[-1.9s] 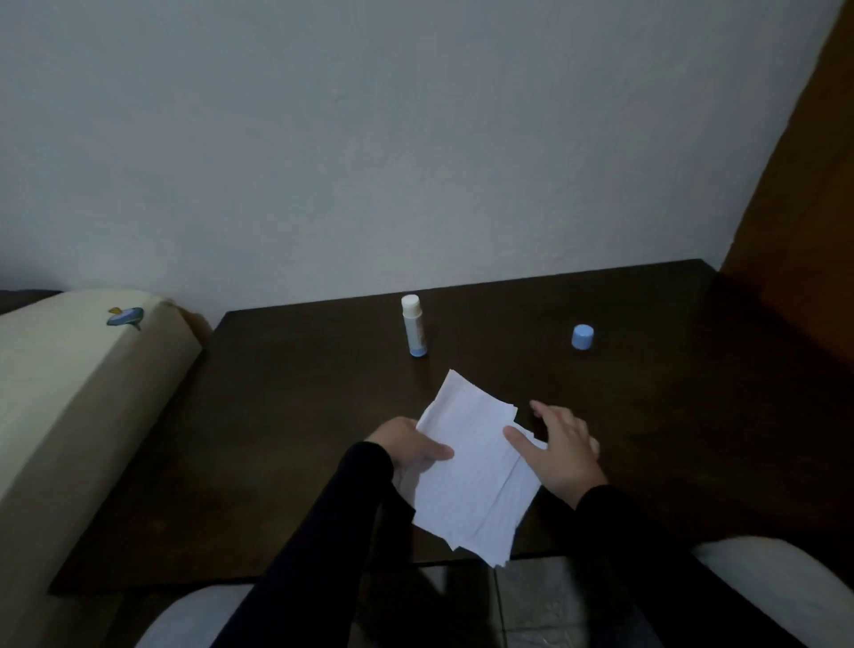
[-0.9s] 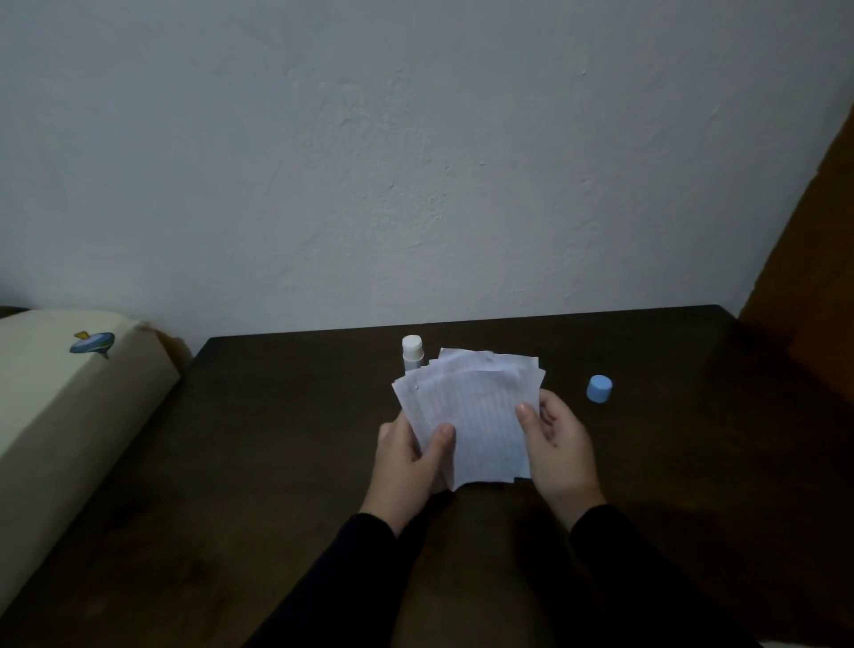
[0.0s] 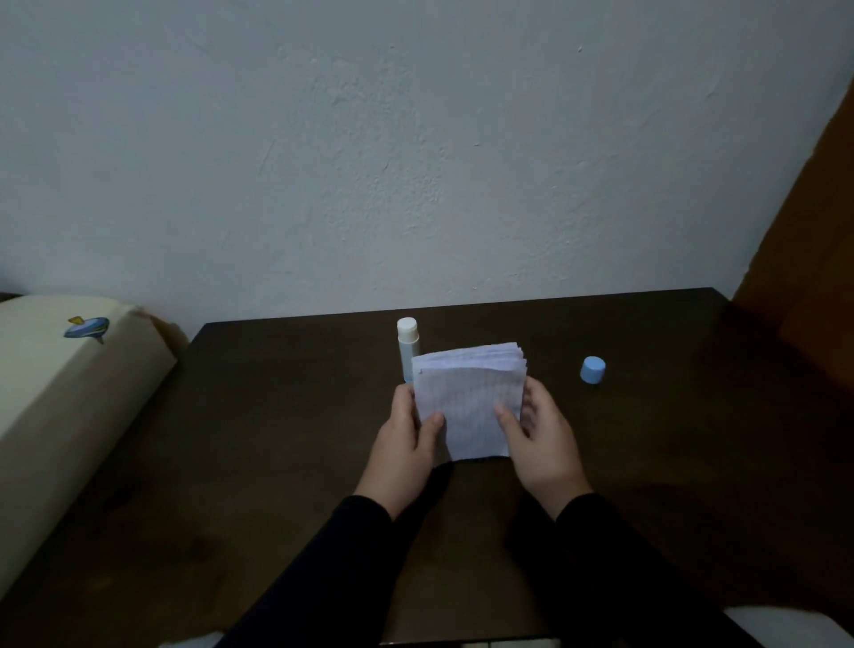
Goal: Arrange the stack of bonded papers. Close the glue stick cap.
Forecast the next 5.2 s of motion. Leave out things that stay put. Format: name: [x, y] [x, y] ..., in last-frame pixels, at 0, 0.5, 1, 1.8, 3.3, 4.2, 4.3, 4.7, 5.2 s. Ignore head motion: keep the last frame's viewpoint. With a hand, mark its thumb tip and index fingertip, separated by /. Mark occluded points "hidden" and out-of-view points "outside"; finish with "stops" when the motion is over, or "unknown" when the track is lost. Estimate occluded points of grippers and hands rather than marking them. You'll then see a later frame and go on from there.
stack of lined white papers: [470, 404] [468, 404] [505, 382] [504, 398] stops
white glue stick with blue base: [408, 351] [408, 351] [408, 351] [420, 348] [491, 433] [503, 394] stops
left hand: [439, 408]/[432, 382] [442, 419]/[441, 402] [421, 371]/[388, 345] [423, 373]/[407, 353] [470, 437]/[463, 418] [475, 430]/[465, 407] [476, 440]/[462, 412] [474, 436]/[462, 399] [477, 436]/[467, 406]
right hand: [495, 401]/[506, 371] [491, 416]/[495, 391] [526, 385]/[531, 364] [527, 399]/[529, 377] [475, 417]/[472, 414] [502, 391]/[501, 391] [502, 392]/[499, 392] [505, 391]/[506, 391] [503, 388]/[506, 389]

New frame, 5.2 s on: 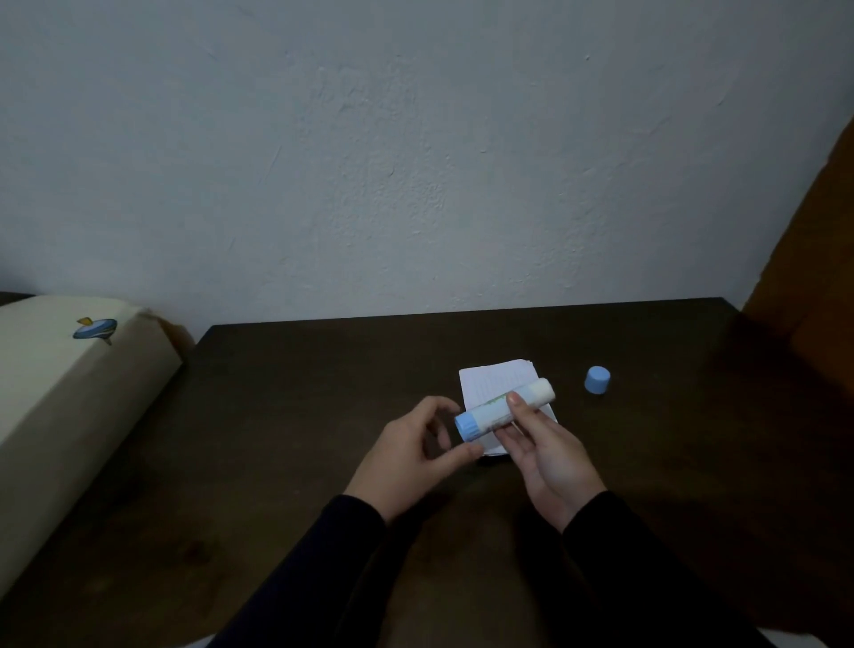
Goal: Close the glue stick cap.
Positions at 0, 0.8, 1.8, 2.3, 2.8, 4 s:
left hand: [477, 446]/[468, 415] [466, 428]/[465, 422] [465, 427]/[465, 421] [468, 427]/[464, 421] [470, 440]/[460, 413] [467, 432]/[464, 422]

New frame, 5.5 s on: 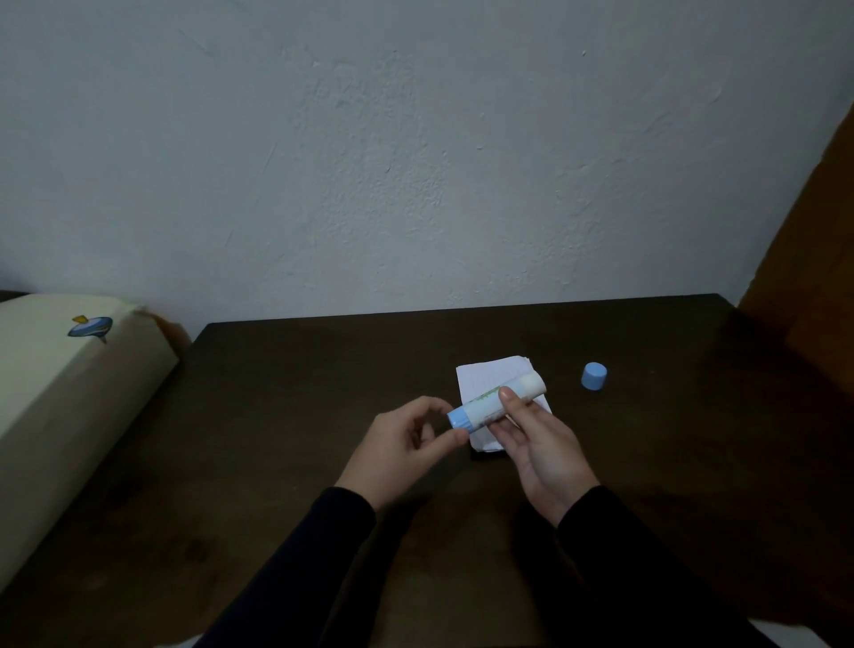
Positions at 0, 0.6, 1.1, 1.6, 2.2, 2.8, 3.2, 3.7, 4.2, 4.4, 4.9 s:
left hand: [462, 435]/[459, 415] [460, 424]/[462, 416] [460, 427]/[460, 412] [460, 420]/[460, 419] [466, 432]/[454, 413] [465, 439]/[453, 415] [467, 437]/[457, 410] [466, 432]/[456, 411] [465, 429]/[456, 414] [460, 420]/[461, 425] [457, 415]/[457, 428]

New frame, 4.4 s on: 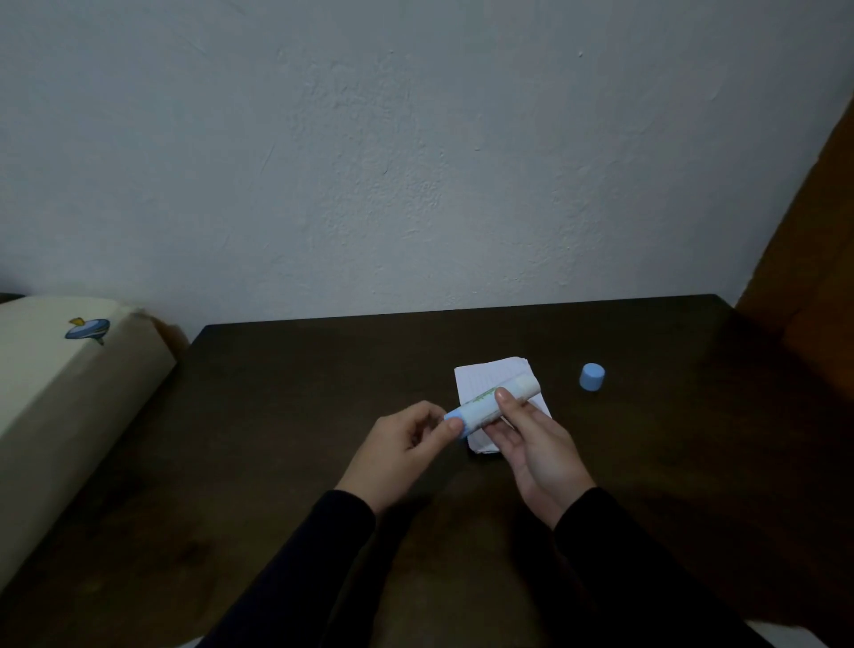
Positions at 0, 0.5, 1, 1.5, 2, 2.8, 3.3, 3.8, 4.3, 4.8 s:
white glue stick with blue base: [492, 405] [493, 407] [490, 405] [474, 388] [458, 388] [449, 393] [435, 421] stops
light blue glue stick cap: [591, 377] [591, 377] [591, 377] [591, 377] [564, 378] [515, 380] [486, 398] [478, 405] stops
left hand: [458, 422]/[459, 426] [454, 417]/[454, 430] [467, 432]/[459, 429] [468, 394]/[480, 405] [450, 386]/[463, 395] [432, 389]/[446, 412] [431, 418]/[429, 446] [432, 419]/[434, 428] stops
right hand: [495, 395]/[495, 391] [494, 395]/[493, 392] [491, 397]/[491, 395] [499, 373]/[504, 366] [574, 380]/[581, 352] [519, 373]/[521, 344] [486, 394]/[482, 366] [483, 388]/[475, 376] [469, 399]/[462, 406] [479, 399]/[470, 383]

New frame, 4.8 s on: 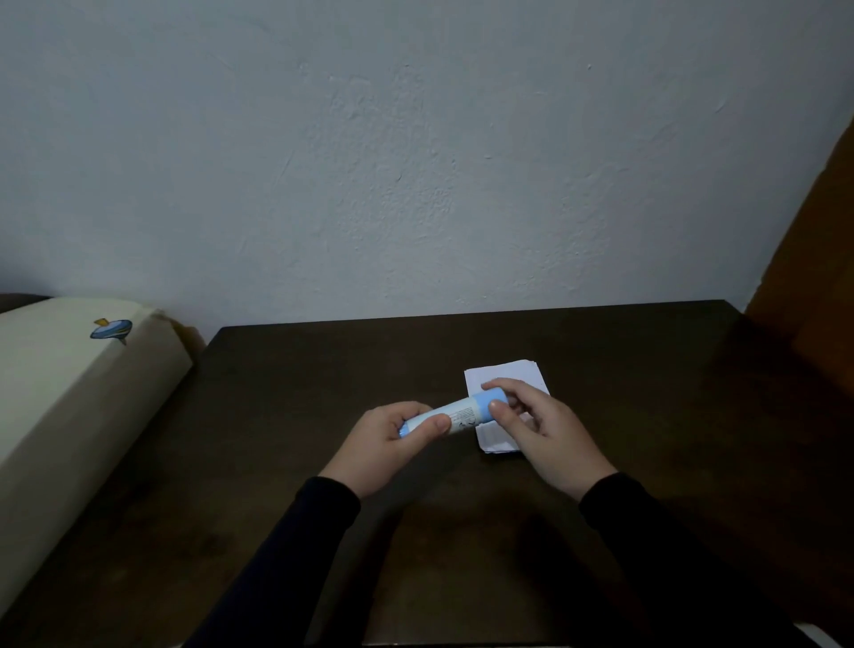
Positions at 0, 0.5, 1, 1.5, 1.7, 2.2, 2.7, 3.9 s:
white glue stick with blue base: [447, 418] [446, 425] [447, 422] [450, 433] [453, 436] [446, 426] [450, 431] [461, 430]
light blue glue stick cap: [491, 404] [489, 415] [491, 407] [490, 427] [493, 429] [490, 412] [489, 423] [498, 417]
left hand: [444, 416]/[449, 429] [444, 425]/[448, 430] [445, 418]/[451, 429] [453, 436]/[454, 431] [452, 440]/[453, 423] [449, 425]/[454, 422] [454, 435]/[456, 423] [467, 434]/[468, 423]
right hand: [491, 398]/[481, 383] [483, 402]/[475, 410] [500, 388]/[489, 406] [488, 400]/[477, 416] [490, 407]/[480, 410] [492, 397]/[482, 415] [489, 406]/[480, 417] [499, 393]/[489, 426]

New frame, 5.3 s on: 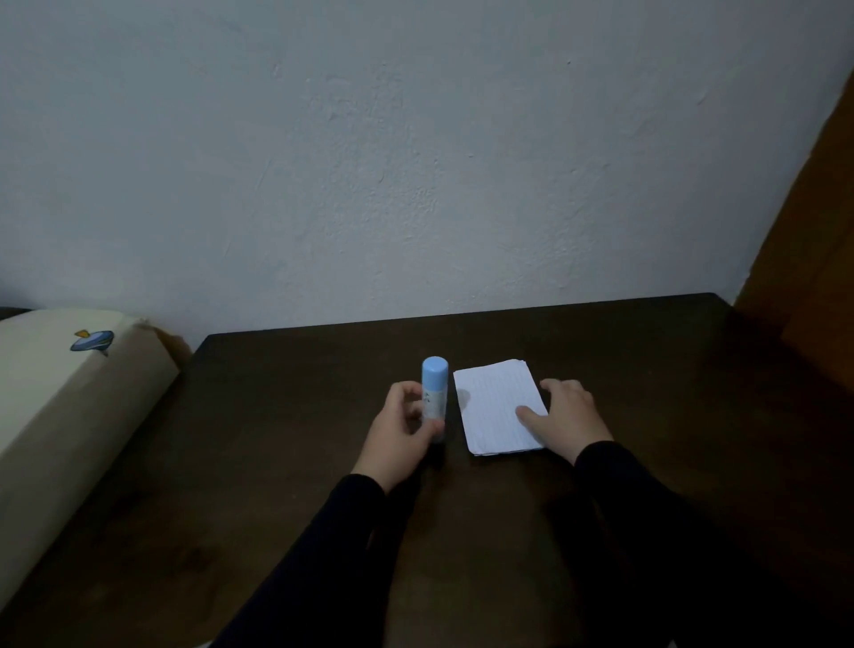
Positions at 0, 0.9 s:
left hand: [442, 418]/[430, 391] [434, 398]/[413, 365]

